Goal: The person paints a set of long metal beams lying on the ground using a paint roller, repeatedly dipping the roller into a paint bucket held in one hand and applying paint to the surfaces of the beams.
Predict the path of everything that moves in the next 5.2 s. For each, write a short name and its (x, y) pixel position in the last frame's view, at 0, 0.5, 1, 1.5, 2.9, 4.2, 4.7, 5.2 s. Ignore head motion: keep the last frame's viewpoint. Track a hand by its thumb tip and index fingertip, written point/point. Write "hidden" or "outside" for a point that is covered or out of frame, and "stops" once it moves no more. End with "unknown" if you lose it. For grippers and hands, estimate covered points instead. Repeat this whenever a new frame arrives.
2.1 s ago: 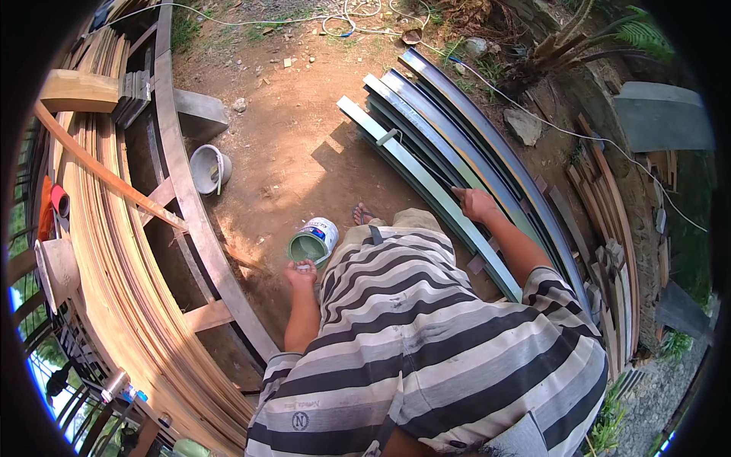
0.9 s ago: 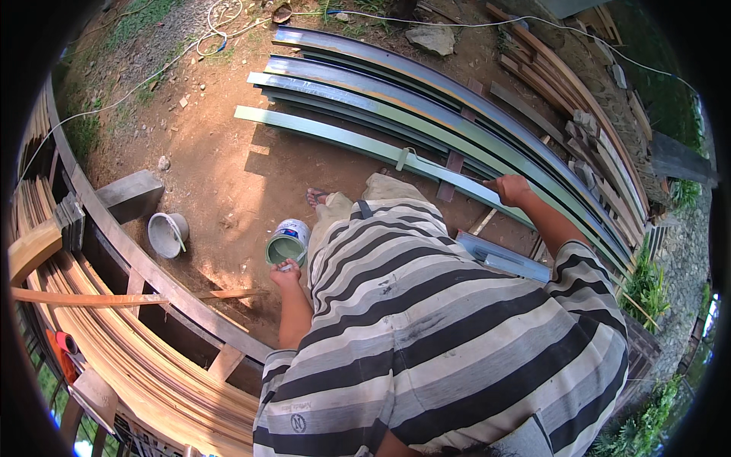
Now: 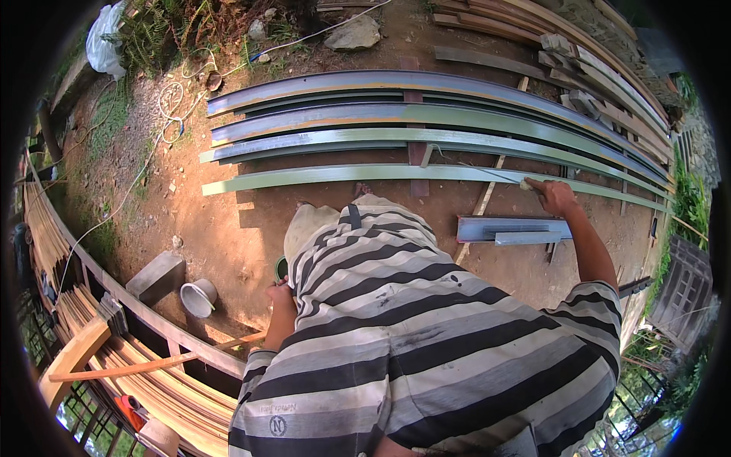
small paint bucket with green paint: (281, 270) (282, 264) (278, 269) (274, 274) (250, 252) (248, 240) (259, 246) (252, 238)
long-handled paint roller: (482, 169) (379, 138) (277, 125) (214, 141) (192, 147) (256, 135) (331, 124) (297, 133)
left hand: (271, 282)/(275, 281) (273, 286)/(277, 285) (270, 292)/(274, 289) (272, 300)/(274, 297) (247, 270)/(250, 269) (246, 259)/(249, 259) (253, 264)/(255, 264) (245, 254)/(247, 254)
right hand: (544, 196)/(529, 177) (441, 149)/(426, 137) (319, 116)/(307, 112) (241, 119)/(236, 120) (217, 130)/(209, 126) (291, 113)/(282, 113) (387, 110)/(370, 105) (354, 125)/(336, 116)

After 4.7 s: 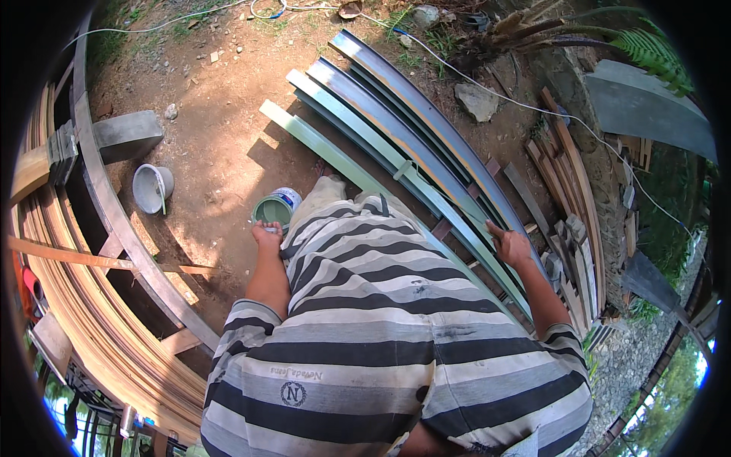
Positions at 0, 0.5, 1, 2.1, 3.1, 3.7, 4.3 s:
small paint bucket with green paint: (276, 209) (277, 197) (273, 191) (276, 209) (372, 209) (359, 192) (376, 193)
long-handled paint roller: (450, 200) (422, 178) (401, 157) (421, 241) (463, 303) (482, 280) (500, 273)
left hand: (258, 221)/(262, 224) (257, 206)/(262, 210) (257, 203)/(261, 207) (255, 205)/(256, 210) (358, 188)/(357, 196) (346, 181)/(345, 185) (360, 183)/(358, 189)
right hand: (495, 240)/(487, 223) (469, 225)/(463, 205) (450, 204)/(442, 185) (425, 280)/(429, 263) (434, 317)/(435, 311) (464, 280)/(463, 278) (496, 265)/(491, 265)

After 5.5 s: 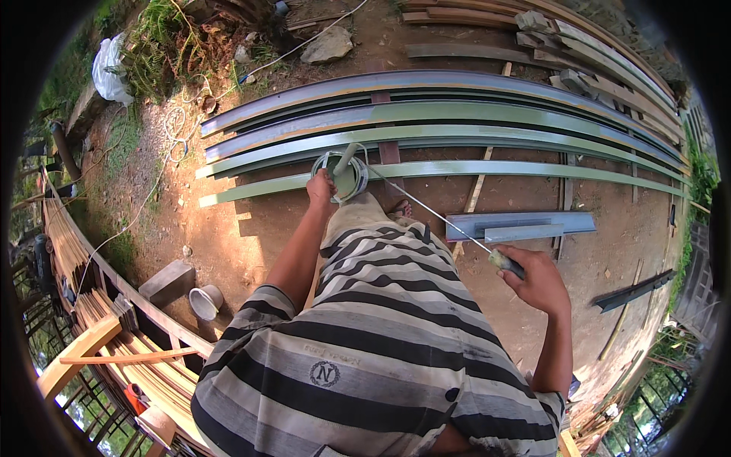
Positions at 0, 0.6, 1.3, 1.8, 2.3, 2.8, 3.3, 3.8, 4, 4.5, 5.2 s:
small paint bucket with green paint: (342, 176) (363, 187) (352, 185) (325, 139) (316, 112) (297, 120) (274, 149) (288, 176) (294, 185) (287, 194) (278, 194)
long-handled paint roller: (434, 214) (393, 212) (380, 202) (359, 165) (323, 126) (350, 122) (356, 137) (382, 140) (388, 142) (380, 143) (344, 141)
left hand: (325, 168)/(329, 176) (363, 186)/(366, 190) (349, 181)/(353, 182) (319, 134)/(325, 131) (313, 106)/(317, 105) (289, 115)/(293, 115) (264, 146)/(268, 145) (268, 178)/(272, 177) (269, 190)/(274, 189) (267, 201)/(271, 200) (260, 203)/(263, 202)
right hand: (504, 272)/(500, 246) (431, 243)/(426, 233) (414, 226)/(411, 219) (411, 211)/(404, 192) (359, 179)/(357, 156) (375, 153)/(377, 145) (374, 171)/(376, 160) (398, 180)/(399, 168) (407, 180)/(406, 168) (400, 176)/(398, 166) (362, 163)/(365, 161)

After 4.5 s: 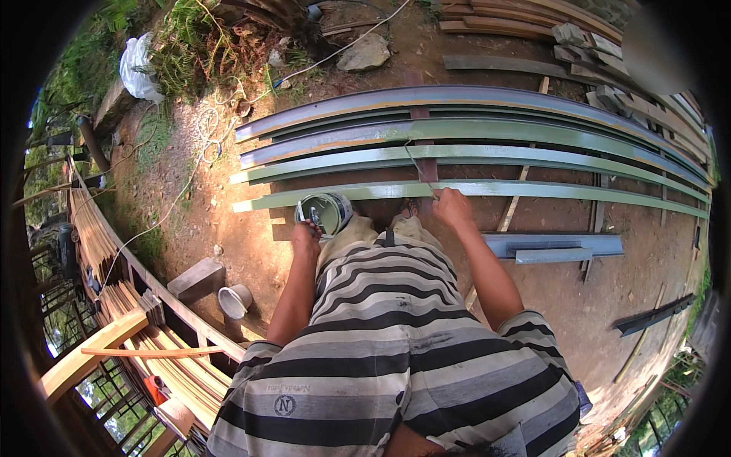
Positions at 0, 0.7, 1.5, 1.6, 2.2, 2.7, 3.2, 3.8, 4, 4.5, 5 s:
small paint bucket with green paint: (324, 214) (315, 213) (280, 215) (278, 214) (281, 210) (283, 210) (285, 206) (286, 211) (283, 212) (282, 205) (277, 192)
long-handled paint roller: (419, 169) (383, 165) (337, 164) (339, 165) (329, 160) (332, 166) (336, 162) (343, 165) (346, 162) (339, 156) (264, 185)
left hand: (304, 220)/(307, 220) (296, 220)/(300, 220) (272, 217)/(275, 216) (270, 216)/(272, 216) (270, 215)/(273, 213) (274, 212)/(276, 211) (275, 209)/(278, 207) (275, 213)/(277, 212) (274, 214)/(276, 212) (274, 208)/(277, 206) (273, 193)/(277, 191)
right hand: (438, 204)/(436, 193) (401, 189)/(403, 187) (354, 190)/(358, 185) (355, 190)/(359, 185) (340, 182)/(346, 175) (342, 197)/(348, 193) (348, 190)/(352, 185) (356, 192)/(361, 188) (360, 187)/(364, 182) (357, 176)/(362, 168) (308, 217)/(302, 197)

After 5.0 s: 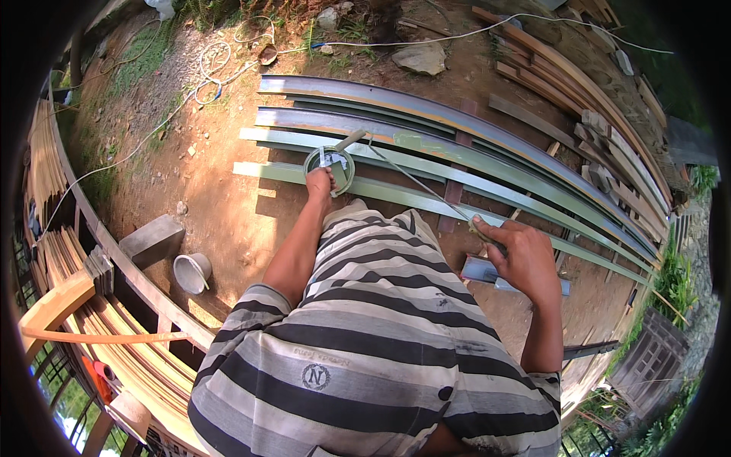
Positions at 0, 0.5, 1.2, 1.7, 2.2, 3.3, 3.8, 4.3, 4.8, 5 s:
small paint bucket with green paint: (330, 170) (335, 165) (327, 178) (330, 159) (362, 138) (332, 154) (323, 191) (326, 210) (326, 213) (320, 216)
long-handled paint roller: (423, 185) (370, 196) (361, 213) (385, 207) (420, 194) (441, 179) (465, 184) (472, 180) (464, 176) (463, 172)
left hand: (324, 170)/(331, 169) (328, 163)/(334, 164) (319, 173)/(327, 173) (326, 149)/(333, 148) (356, 127)/(362, 127) (318, 148)/(323, 148) (298, 180)/(306, 188) (300, 213)/(305, 215) (302, 222)/(307, 224) (300, 221)/(305, 224)
right hand: (495, 249)/(484, 224) (398, 225)/(396, 222) (397, 240)/(394, 237) (423, 246)/(418, 237) (451, 253)/(447, 227) (449, 205)/(453, 201) (471, 214)/(473, 214) (480, 207)/(479, 205) (476, 200)/(475, 199) (479, 196)/(478, 193)

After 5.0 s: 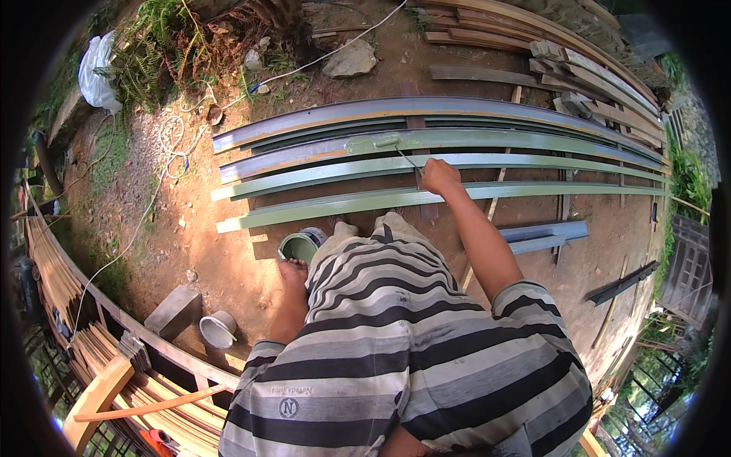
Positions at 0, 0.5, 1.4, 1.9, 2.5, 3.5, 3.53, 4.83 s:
small paint bucket with green paint: (300, 247) (299, 246) (307, 239) (314, 273) (337, 308) (316, 312) (313, 312) (312, 303)
long-handled paint roller: (409, 160) (412, 159) (429, 167) (426, 152) (427, 155) (377, 169) (374, 170) (335, 179)
left hand: (285, 257)/(289, 259) (283, 255)/(287, 256) (288, 251)/(293, 253) (297, 295)/(303, 293) (329, 333)/(334, 328) (305, 339)/(310, 334) (303, 339)/(308, 334) (303, 327)/(315, 321)
right hand: (432, 178)/(432, 175) (435, 178)/(436, 176) (458, 193)/(456, 183) (474, 171)/(463, 162) (474, 173)/(463, 164) (418, 195)/(403, 183) (414, 196)/(399, 183) (379, 195)/(370, 179)

